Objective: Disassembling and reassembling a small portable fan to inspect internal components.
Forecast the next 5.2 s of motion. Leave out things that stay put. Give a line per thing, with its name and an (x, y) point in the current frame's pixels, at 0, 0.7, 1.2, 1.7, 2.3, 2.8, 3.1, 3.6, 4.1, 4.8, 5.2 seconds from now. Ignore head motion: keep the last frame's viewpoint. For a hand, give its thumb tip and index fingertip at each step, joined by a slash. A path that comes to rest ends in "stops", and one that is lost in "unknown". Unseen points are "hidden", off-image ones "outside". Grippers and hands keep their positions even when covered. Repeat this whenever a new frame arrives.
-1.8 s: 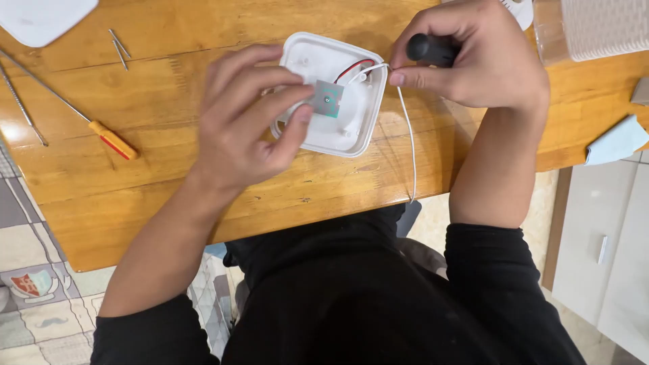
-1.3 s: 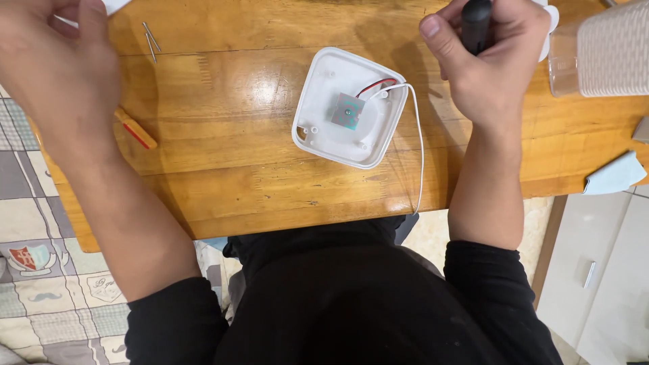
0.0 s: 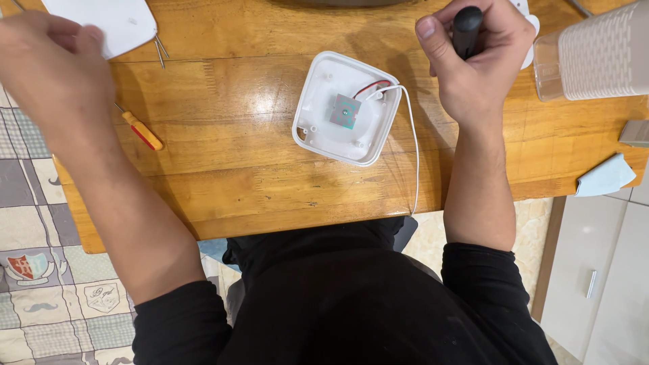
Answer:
white plastic fan housing with cable: (346, 108) (346, 108) (346, 108) (346, 108) (346, 108) (346, 108) (346, 108) (346, 108) (333, 109) (363, 109) (367, 102)
white square cover plate: (110, 22) hidden (303, 120) (339, 86) (362, 93) (378, 103) (386, 104) (377, 108) (377, 88) (428, 75) (434, 72)
black-handled screwdriver: (467, 28) (439, 84) (405, 133) (444, 108) (477, 97) (471, 98) (473, 97) (421, 121) (423, 111) (454, 95) (458, 86)
left hand: (91, 30)/(84, 38) (188, 27)/(160, 7) (260, 117)/(269, 79) (285, 89)/(289, 74) (305, 95)/(312, 80) (314, 103)/(317, 93) (323, 106)/(325, 94) (343, 138)/(345, 101) (333, 155)/(327, 53) (341, 155)/(341, 52) (338, 158)/(342, 74)
right hand: (420, 13)/(441, 29) (397, 58)/(411, 64) (366, 167)/(370, 92) (404, 108)/(402, 79) (420, 86)/(424, 80) (424, 130)/(420, 89) (441, 164)/(428, 90) (375, 152)/(409, 114) (384, 139)/(415, 106) (439, 122)/(438, 92) (441, 111)/(440, 86)

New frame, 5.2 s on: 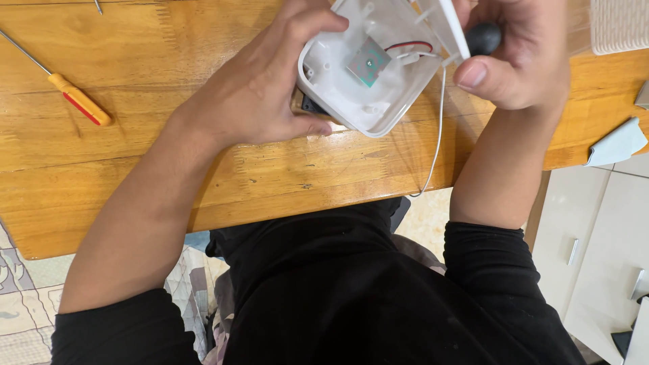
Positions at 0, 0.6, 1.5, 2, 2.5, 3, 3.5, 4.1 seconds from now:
white plastic fan housing with cable: (368, 65) (368, 86) (358, 76) (361, 71) (347, 78) (342, 80) (336, 83) (332, 86)
white square cover plate: (448, 25) (415, 27) (456, 28) (426, 34) (401, 38) (393, 39) (388, 39) (379, 45)
black-handled screwdriver: (483, 39) (467, 53) (498, 46) (477, 53) (462, 57) (459, 58) (455, 59) (440, 68)
left hand: (333, 136)/(339, 25) (340, 136)/(352, 38) (354, 148)/(339, 4) (359, 144)/outside (359, 140)/outside (355, 139)/outside (356, 136)/outside (353, 135)/outside
right hand: (462, 71)/(457, 41) (453, 89)/(447, 47) (484, 84)/(463, 28) (463, 98)/(446, 31) (431, 107)/(433, 35) (418, 105)/(430, 39) (409, 107)/(418, 41) (402, 146)/(408, 42)

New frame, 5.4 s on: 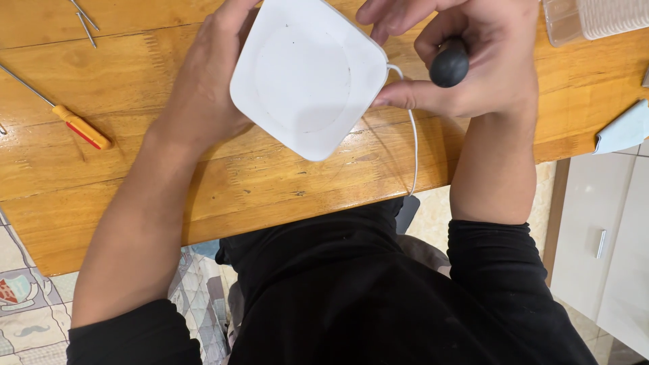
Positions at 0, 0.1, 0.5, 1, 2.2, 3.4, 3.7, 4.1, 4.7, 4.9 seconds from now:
white plastic fan housing with cable: (307, 86) (305, 85) (303, 87) (298, 65) (304, 68) (282, 79) (300, 45) (319, 55) (356, 74) (357, 72)
white square cover plate: (308, 77) (307, 76) (304, 78) (301, 55) (312, 53) (340, 62) (348, 65) (366, 72) (391, 89) (393, 87)
black-handled screwdriver: (449, 63) (445, 65) (438, 69) (434, 17) (455, 56) (460, 47) (462, 45) (473, 15) (534, 82) (508, 102)
left hand: (299, 69)/outside (291, 72)/outside (289, 66)/outside (311, 133)/outside (320, 119)/outside (333, 129)/(301, 12) (340, 129)/(325, 38) (348, 136)/(353, 79) (359, 122)/(386, 111) (362, 105)/(393, 109)
right hand: (365, 93)/(396, 31) (362, 94)/(392, 36) (358, 104)/(388, 44) (359, 39)/(387, 27) (446, 2)/(419, 14) unknown

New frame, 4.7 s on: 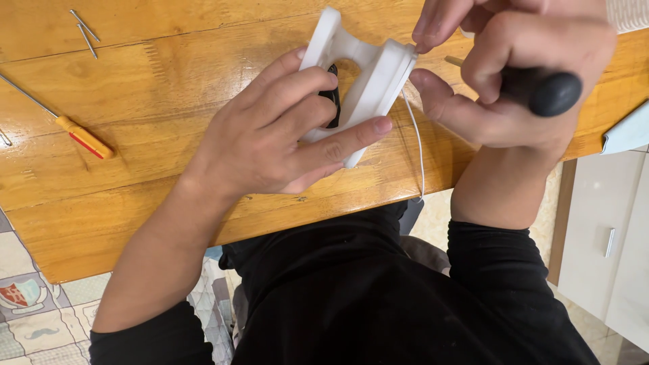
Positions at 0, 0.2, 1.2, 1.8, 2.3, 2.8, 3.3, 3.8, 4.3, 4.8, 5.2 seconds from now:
white plastic fan housing with cable: (355, 81) (356, 80) (344, 69) (344, 71) (342, 69) (337, 66) (336, 61) (340, 65) (342, 62) (307, 53) (290, 48)
white square cover plate: (390, 96) (392, 94) (368, 104) (371, 105) (368, 107) (380, 58) (386, 64) (393, 71) (390, 61) (375, 22) (344, 60)
black-handled screwdriver: (537, 89) (511, 109) (450, 123) (454, 123) (467, 121) (390, 171) (385, 174) (363, 223) (371, 214) (382, 179) (392, 121)
left hand: (359, 129)/(386, 120) (362, 112)/(392, 117) (337, 158)/(365, 103) (332, 157)/(365, 104) (330, 155)/(363, 101) (335, 141)/(351, 120) (309, 120)/(340, 126) (322, 138)/(306, 127) (332, 126)/(287, 124) (308, 124)/(263, 108) (282, 106)/(246, 92)
right hand: (407, 70)/(497, 96) (409, 71)/(480, 105) (364, 129)/(433, 107) (361, 123)/(436, 109) (359, 126)/(441, 109) (323, 160)/(387, 134) (313, 138)/(373, 142) (324, 149)/(351, 175) (337, 146)/(330, 158) (314, 127)/(357, 147) (313, 116)/(381, 118)

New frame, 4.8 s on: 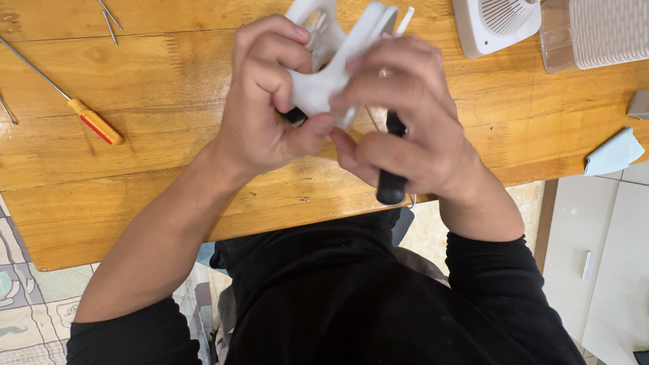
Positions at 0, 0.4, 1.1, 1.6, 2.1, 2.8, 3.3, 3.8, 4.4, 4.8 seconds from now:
white plastic fan housing with cable: (330, 56) (316, 50) (333, 70) (348, 65) (359, 50) (359, 50) (359, 50) (359, 50) (380, 69) (382, 82)
white square cover plate: (398, 32) (362, 65) (439, 57) (502, 50) (430, 65) (333, 51) (366, 78) (432, 64) (465, 69) (473, 71)
black-handled screwdriver: (392, 177) (403, 125) (500, 77) (601, 26) (490, 104) (566, 66) (426, 136) (483, 86) (511, 65) (525, 71)
left hand: (327, 121)/(283, 104) (307, 101)/(270, 87) (256, 25)/(259, 38) (282, 37)/(288, 21) (379, 168)/(363, 116) (255, 72)/(258, 3) (308, 97)/(325, 35) (382, 154)/(347, 52) (365, 130)/(344, 66) (361, 144)/(360, 69)
right hand: (332, 125)/(370, 146) (328, 116)/(393, 122) unknown

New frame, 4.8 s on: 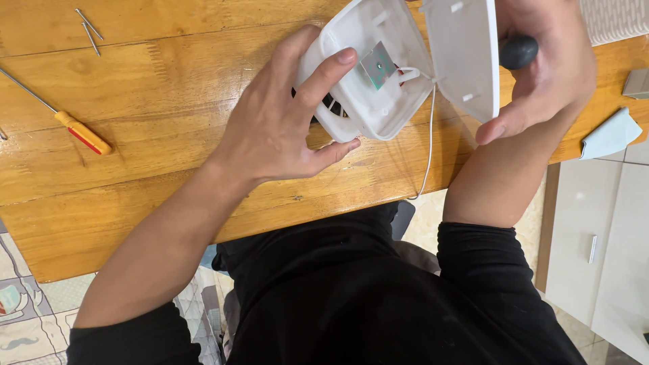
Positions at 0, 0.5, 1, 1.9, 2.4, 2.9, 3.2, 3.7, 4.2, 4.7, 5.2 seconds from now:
white plastic fan housing with cable: (370, 71) (360, 80) (360, 80) (358, 80) (338, 83) (340, 107) (324, 60) (327, 30) (340, 26) (312, 40) (303, 53)
white square cover plate: (464, 56) (441, 54) (421, 56) (394, 65) (375, 58) (343, 44) (320, 7) hidden hidden hidden hidden
black-handled screwdriver: (517, 52) (489, 56) (464, 58) (447, 69) (429, 66) (478, 43) (452, 62) (441, 42) (452, 4) (382, 33) (401, 48)
black square fan unit: (324, 105) (324, 105) (324, 105) (324, 105) (324, 105) (324, 105) (324, 105) (321, 108) (316, 86) (279, 85) (285, 75)
left hand: (355, 136)/(346, 59) (359, 129)/(351, 55) (361, 139)/(325, 34) (360, 128)/(334, 41) (356, 140)/(304, 42) (330, 148)/(268, 27) (305, 120)/outside (285, 78)/outside (298, 99)/outside (250, 39)/(245, 20) (251, 30)/(248, 16)
right hand: (472, 129)/(459, 29) (462, 146)/outside (445, 142)/outside (417, 156)/outside (429, 152)/outside (447, 73)/(392, 26) (435, 165)/outside (367, 82)/(414, 15) (379, 12)/(412, 8) (336, 31)/(355, 42) (333, 67)/(333, 40)

